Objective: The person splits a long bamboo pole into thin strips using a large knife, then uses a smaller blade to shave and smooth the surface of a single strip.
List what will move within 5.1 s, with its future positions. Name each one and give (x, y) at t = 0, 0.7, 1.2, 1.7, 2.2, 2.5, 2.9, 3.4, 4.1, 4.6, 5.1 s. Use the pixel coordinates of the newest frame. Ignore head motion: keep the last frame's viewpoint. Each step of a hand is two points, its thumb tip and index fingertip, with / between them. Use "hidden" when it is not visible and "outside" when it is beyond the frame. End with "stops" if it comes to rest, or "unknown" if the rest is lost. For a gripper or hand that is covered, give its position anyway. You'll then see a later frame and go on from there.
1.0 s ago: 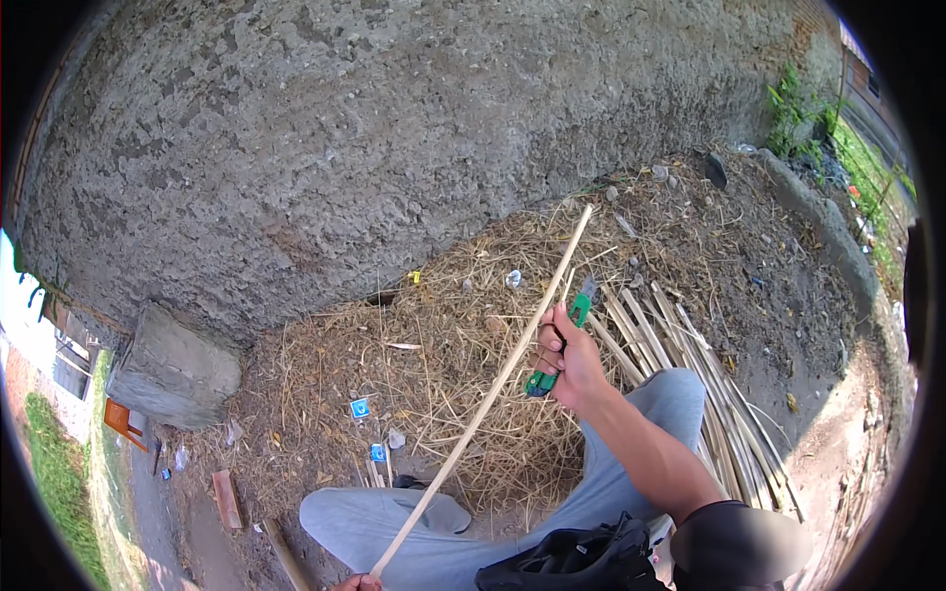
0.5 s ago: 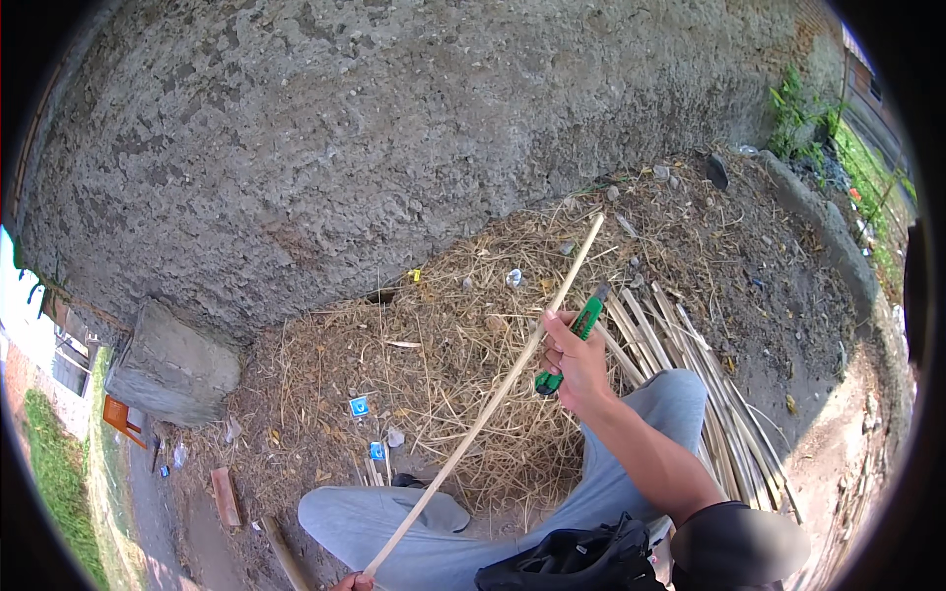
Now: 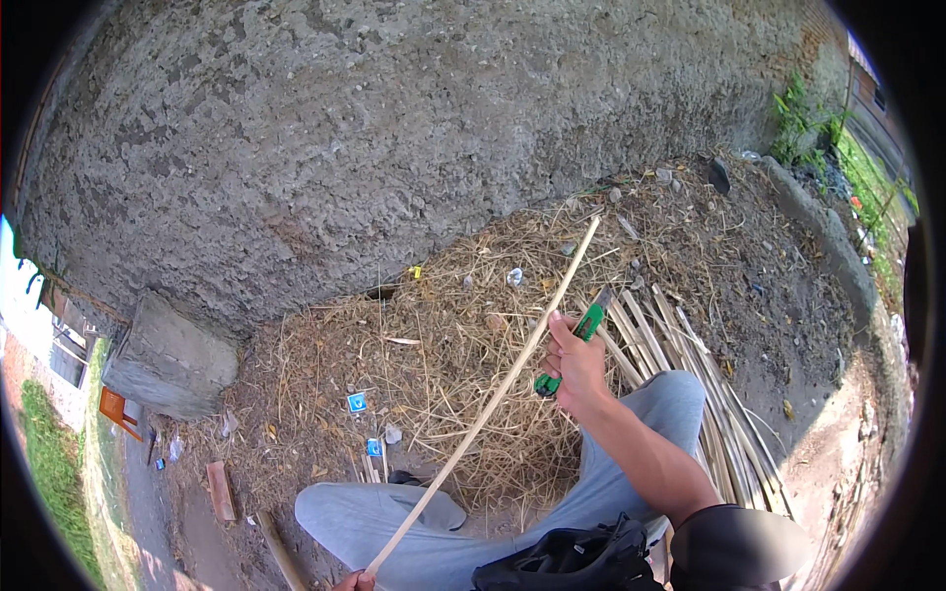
thin bamboo strip: (495, 400) (482, 401) (477, 401) (470, 397) (475, 398) (478, 398) (476, 398) (482, 394) (486, 394) stops
green utility knife: (573, 341) (564, 345) (561, 330) (554, 330) (554, 345) (553, 346) (541, 338) (538, 347) (546, 341) (557, 332) (556, 341)
right hand: (553, 314)/(556, 329) (533, 325)/(530, 337) (528, 325)/(523, 336) (523, 337)/(519, 321) (526, 341)/(523, 324) (526, 333)/(523, 343) (514, 339)/(526, 351) (510, 353)/(527, 351) (503, 371)/(535, 358) (509, 363)/(534, 341) (502, 362)/(529, 347)

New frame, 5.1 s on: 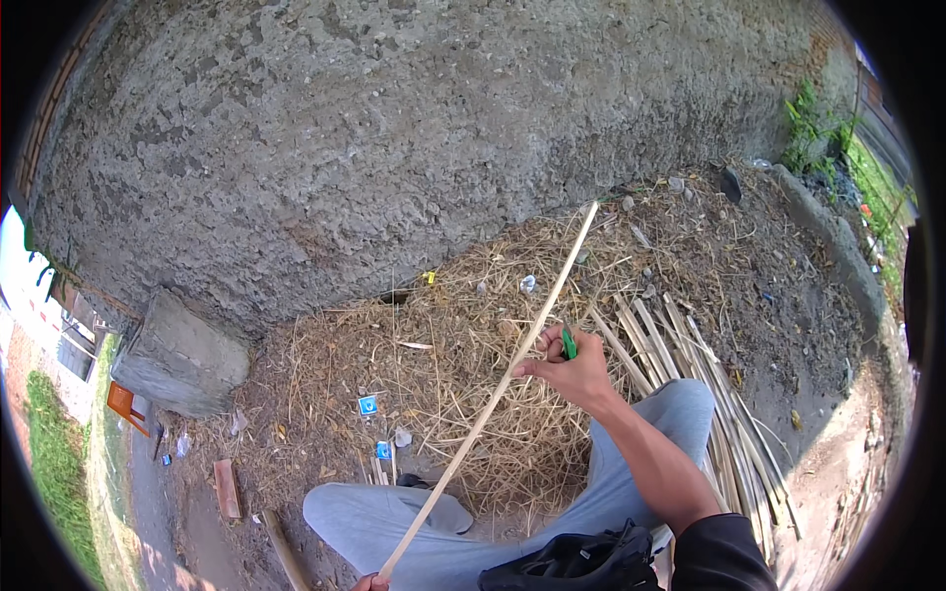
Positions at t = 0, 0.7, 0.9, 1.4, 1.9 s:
thin bamboo strip: (500, 392) (490, 387) (499, 385) (492, 372) (500, 374)
green utility knife: (569, 347) (554, 353) (561, 359) (553, 369) (531, 390)
left hand: (378, 576)/(380, 575) (384, 575)/(386, 570) (387, 575)/(388, 572) (405, 570)/(410, 571) (414, 569)/(416, 571)
right hand: (516, 366)/(542, 352) (504, 369)/(537, 370) (509, 371)/(548, 372) (504, 363)/(531, 380) (513, 374)/(519, 387)

